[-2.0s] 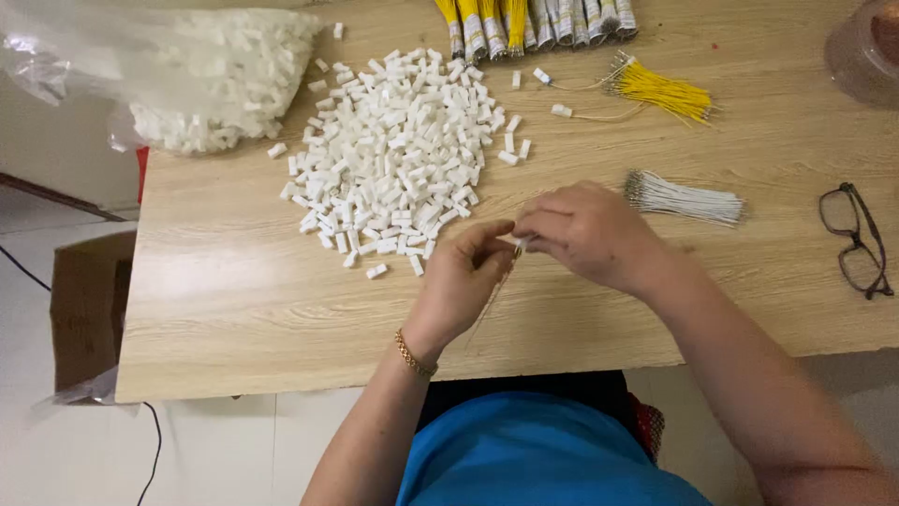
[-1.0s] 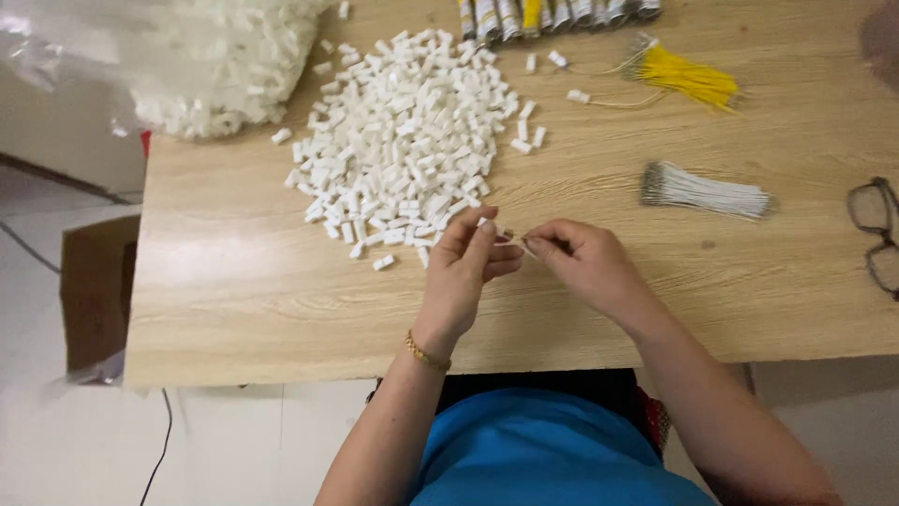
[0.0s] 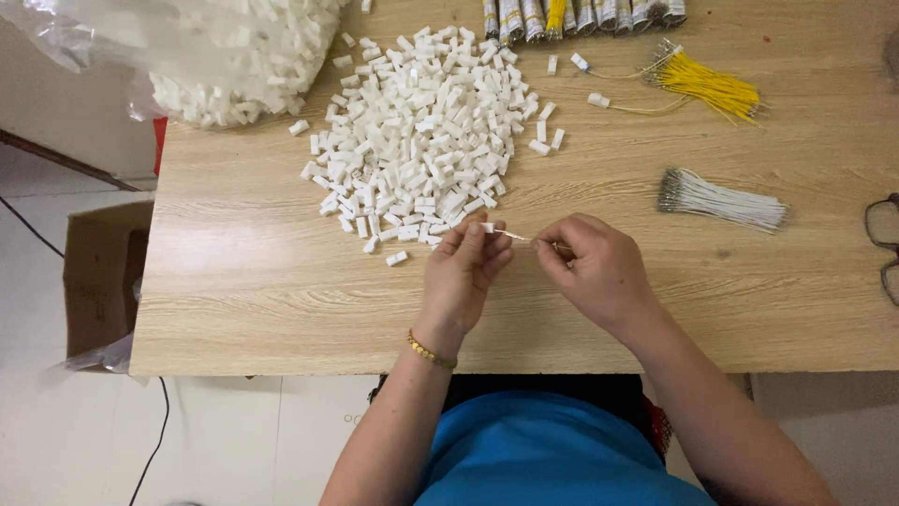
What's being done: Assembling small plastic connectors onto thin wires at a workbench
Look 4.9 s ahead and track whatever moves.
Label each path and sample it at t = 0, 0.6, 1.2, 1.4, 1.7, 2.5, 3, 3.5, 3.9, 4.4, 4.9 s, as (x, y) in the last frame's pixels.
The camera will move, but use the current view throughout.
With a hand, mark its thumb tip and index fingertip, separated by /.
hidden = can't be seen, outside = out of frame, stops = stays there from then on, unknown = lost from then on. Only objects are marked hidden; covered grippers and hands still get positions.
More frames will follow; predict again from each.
white plastic connector: (487, 228) (486, 239) (490, 244) (485, 247) (488, 247) (492, 246) (491, 237) (500, 249) (500, 249) (497, 248) (540, 216)
thin white wire: (531, 240) (545, 257) (547, 264) (543, 266) (544, 267) (539, 263) (549, 257) (519, 257) (516, 256) (536, 238) (556, 220)
loose bundle of yellow wires: (707, 83) (686, 65) (697, 56) (704, 49) (721, 69) stops
white connector with yellowish wire: (598, 100) (598, 100) (598, 100) (598, 100) (620, 98) (584, 56) (568, 62) stops
left hand: (475, 226)/(485, 217) (482, 235)/(486, 228) (488, 237)/(493, 230) (483, 240)/(488, 232) (486, 240)/(490, 232) (489, 239)/(494, 233) (484, 233)/(488, 225) (491, 245)/(496, 238) (495, 242)/(498, 234) (485, 240)/(495, 234) (496, 244)/(494, 229)
right hand: (538, 242)/(544, 241) (690, 87)/(695, 88) (686, 68)/(702, 47) (703, 62)/(708, 32) (642, 119)/(651, 100) (588, 66)/(591, 62) (614, 217)/(606, 210) (520, 260)/(518, 247) (515, 255)/(521, 256) (508, 254)/(516, 252) (561, 223)/(566, 222)

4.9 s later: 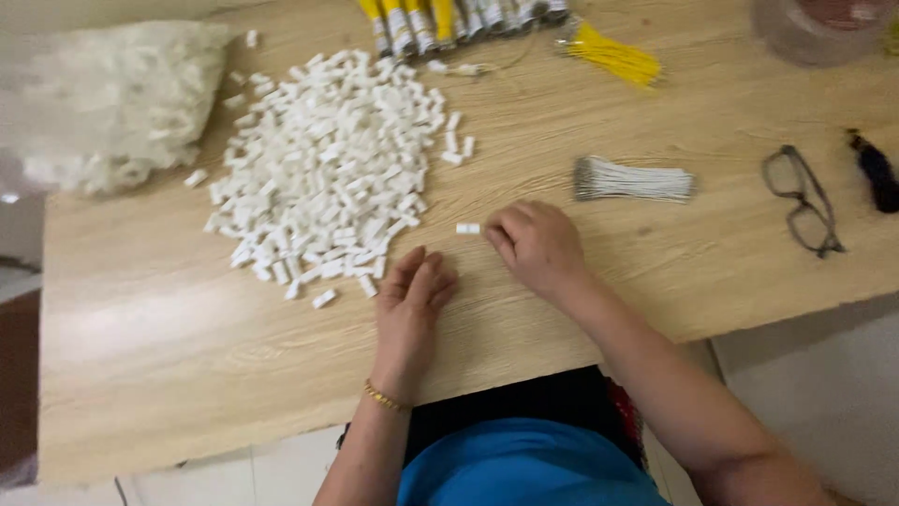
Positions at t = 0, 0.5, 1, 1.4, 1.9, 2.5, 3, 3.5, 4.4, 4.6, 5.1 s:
thin white wire: (485, 229) (520, 211) (529, 209) stops
large loose bundle of white wires: (634, 180) (634, 180) (615, 177) (609, 178) (617, 181) (656, 177) (644, 171) stops
small bunch of white wires: hidden hidden hidden hidden (635, 137) (710, 95) (637, 183) (578, 223) (501, 210) (505, 209) (479, 235)
left hand: (428, 266)/(424, 250) (437, 276)/(432, 258) (442, 273)/(439, 261) (437, 274)/(437, 260) (551, 287)/(557, 250) (662, 224)/(627, 160) (524, 169)/(533, 173) (463, 139)/(465, 124) (421, 182)/(422, 170) (418, 176)/(429, 167) (452, 241)/(454, 230)
right hand: (488, 232)/(493, 230) (530, 199)/(527, 193) (625, 188)/(626, 166) (614, 181)/(609, 165) (647, 146)/(644, 135) (716, 96)/(701, 102) (620, 191)/(627, 199) (575, 227)/(562, 240) (497, 218)/(497, 229) (491, 219)/(498, 225) (472, 244)/(481, 242)

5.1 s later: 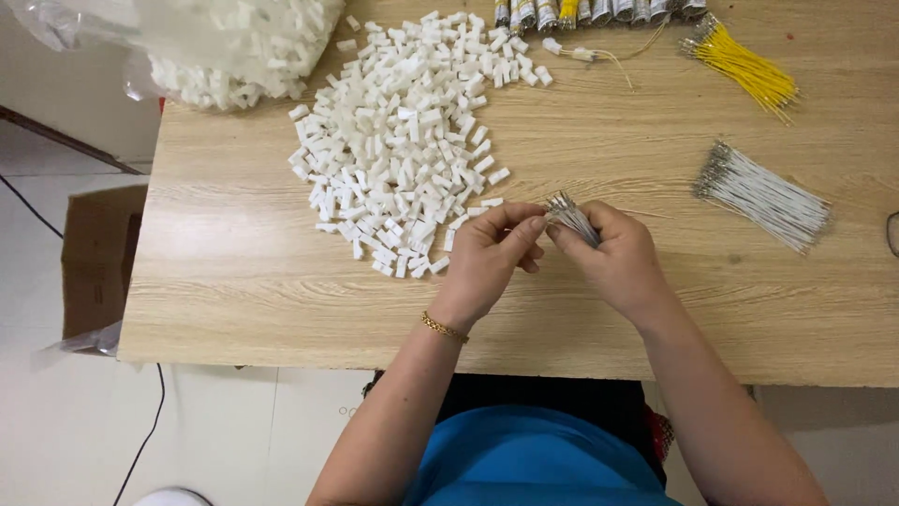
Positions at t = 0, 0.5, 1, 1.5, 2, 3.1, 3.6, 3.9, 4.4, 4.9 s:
small bunch of white wires: (576, 222) (592, 222) (600, 226) (629, 243) (679, 271) stops
white plastic connector: hidden hidden hidden hidden hidden (541, 229) (504, 223) (523, 228) (529, 236) (523, 238)
thin white wire: hidden (558, 229) (558, 237) (585, 272) (563, 245) hidden (581, 241) (559, 239) (550, 242) (548, 245)
left hand: (538, 223)/(541, 213) (540, 228)/(543, 231) (537, 230)/(546, 233) (526, 232)/(537, 237) (542, 231)/(548, 233) (531, 236)/(547, 215) (510, 224)/(512, 217) (520, 227)/(516, 218) (525, 235)/(521, 228) (525, 239)/(519, 231)
right hand: (556, 231)/(566, 231) (567, 227)/(568, 239) (570, 227)/(573, 246) (629, 245)/(632, 244) (571, 256)/(568, 236) (550, 233)/(549, 232) (558, 236)/(564, 233) (560, 238)/(565, 235) (546, 235)/(551, 235) (546, 242)/(552, 241)

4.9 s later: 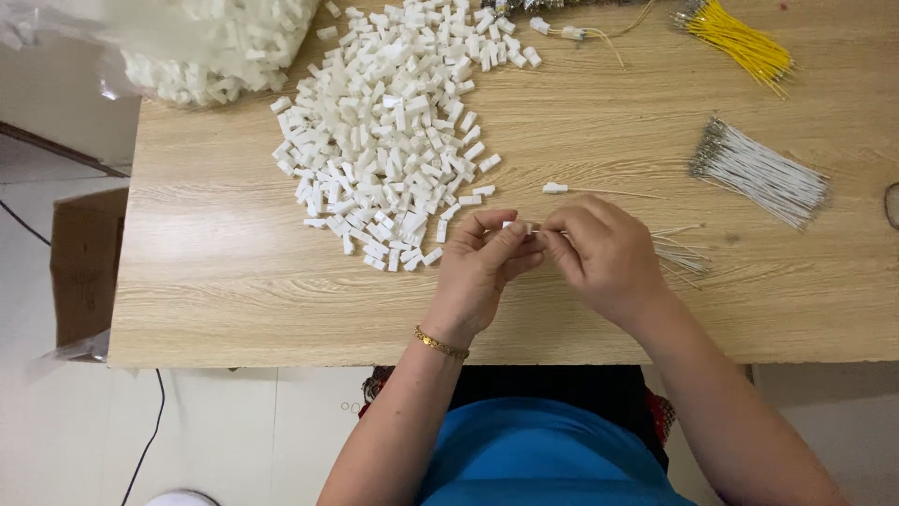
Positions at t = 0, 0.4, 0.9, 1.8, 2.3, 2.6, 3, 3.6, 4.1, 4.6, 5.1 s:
small bunch of white wires: (674, 253) (674, 253) (674, 253) (625, 234) (629, 228) (687, 260) stops
white plastic connector: (517, 226) (511, 221) (513, 221) (545, 164) stops
thin white wire: (542, 232) (533, 223) (538, 225) (604, 166) stops
white plastic connector: hidden hidden hidden hidden (496, 201) (511, 203) (514, 207) (519, 211) (522, 214) (512, 211) (520, 210)
thin white wire: hidden hidden hidden hidden hidden (640, 181) (572, 217) (574, 214) (566, 219) (575, 224) (563, 229)
left hand: (519, 227)/(512, 219) (507, 221)/(503, 214) (512, 221)/(506, 215) (483, 191)/(486, 189) (504, 206)/(505, 188) (514, 214)/(517, 190) (532, 214)/(535, 210) (529, 217)/(537, 208) (513, 212)/(514, 196) (523, 223)/(519, 189) (508, 207)/(514, 191)
right hand: (540, 229)/(547, 228) (528, 216)/(530, 222) (539, 220)/(539, 223) (619, 243)/(624, 220) (630, 216)/(629, 213) (650, 184)/(642, 185) (565, 219)/(560, 211) (554, 221)/(555, 208) (556, 225)/(558, 217) (563, 225)/(560, 217) (556, 230)/(554, 222)

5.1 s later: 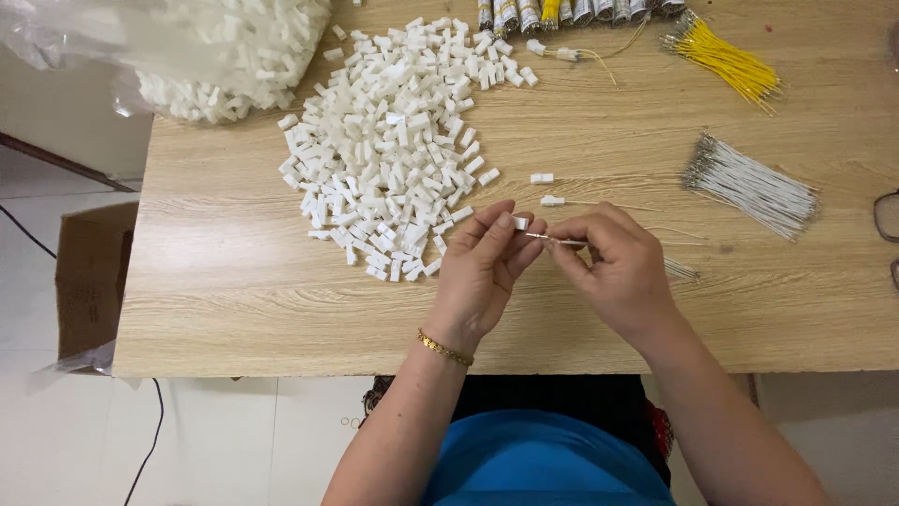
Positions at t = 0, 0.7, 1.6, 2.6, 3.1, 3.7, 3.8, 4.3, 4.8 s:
small bunch of white wires: (680, 270) (680, 270) (680, 270) (680, 270) (680, 270) (612, 244) (603, 253) (573, 283) (584, 282)
white plastic connector: (518, 222) (522, 224) (535, 225) (543, 209) (543, 209) (541, 213) (549, 211) (554, 190) (550, 187)
thin white wire: (559, 240) (562, 238) (564, 232) (583, 220) (583, 220) (582, 233) (583, 229) (589, 206) (570, 199)
left hand: (506, 220)/(512, 204) (509, 220)/(511, 211) (524, 220)/(523, 212) (492, 176)/(491, 177) (501, 206)/(492, 204) (538, 230)/(537, 233) (541, 227)/(548, 228) (525, 198)/(530, 188) (534, 213)/(518, 180)
right hand: (553, 241)/(550, 234) (556, 236)/(556, 233) (552, 230)/(555, 225) (588, 194)/(582, 185) (627, 207)/(620, 207) (610, 250)/(615, 242) (606, 255)/(609, 249) (579, 262)/(581, 264) (584, 229)/(589, 217)

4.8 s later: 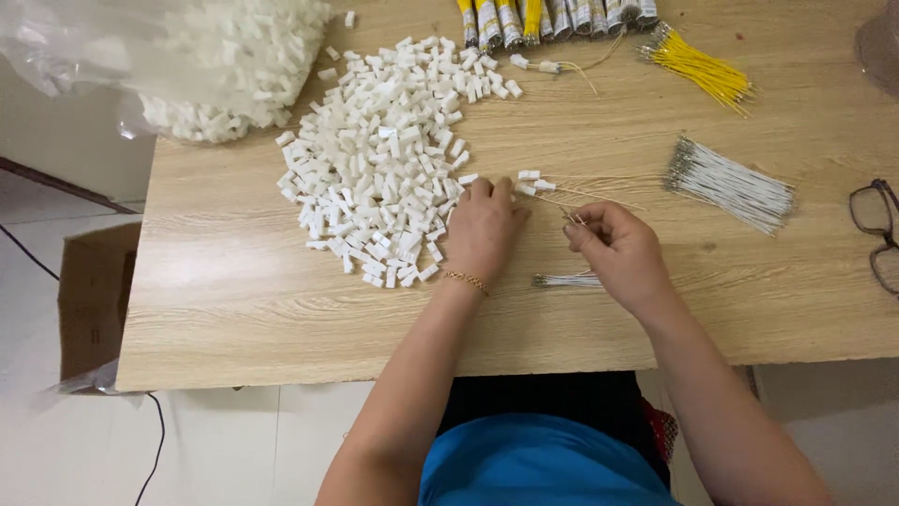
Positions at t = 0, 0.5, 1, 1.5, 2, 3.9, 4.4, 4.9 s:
white plastic connector: hidden (518, 231) (530, 231) (526, 232) (527, 239) (546, 248) (548, 241) (549, 234)
thin white wire: (577, 221) (560, 216) (564, 211) (581, 220) (561, 231) (576, 249) (580, 244) (584, 240)
left hand: (524, 217)/(507, 186) (512, 235)/(515, 223) (523, 228)/(526, 223) (518, 236)/(518, 224) (528, 245)/(526, 225) (533, 246)/(540, 236) unknown
right hand: (570, 229)/(574, 217) (554, 220)/(552, 222) (552, 215)/(551, 217) (557, 222)/(556, 219) (537, 229)/(538, 225) (573, 248)/(571, 242) unknown

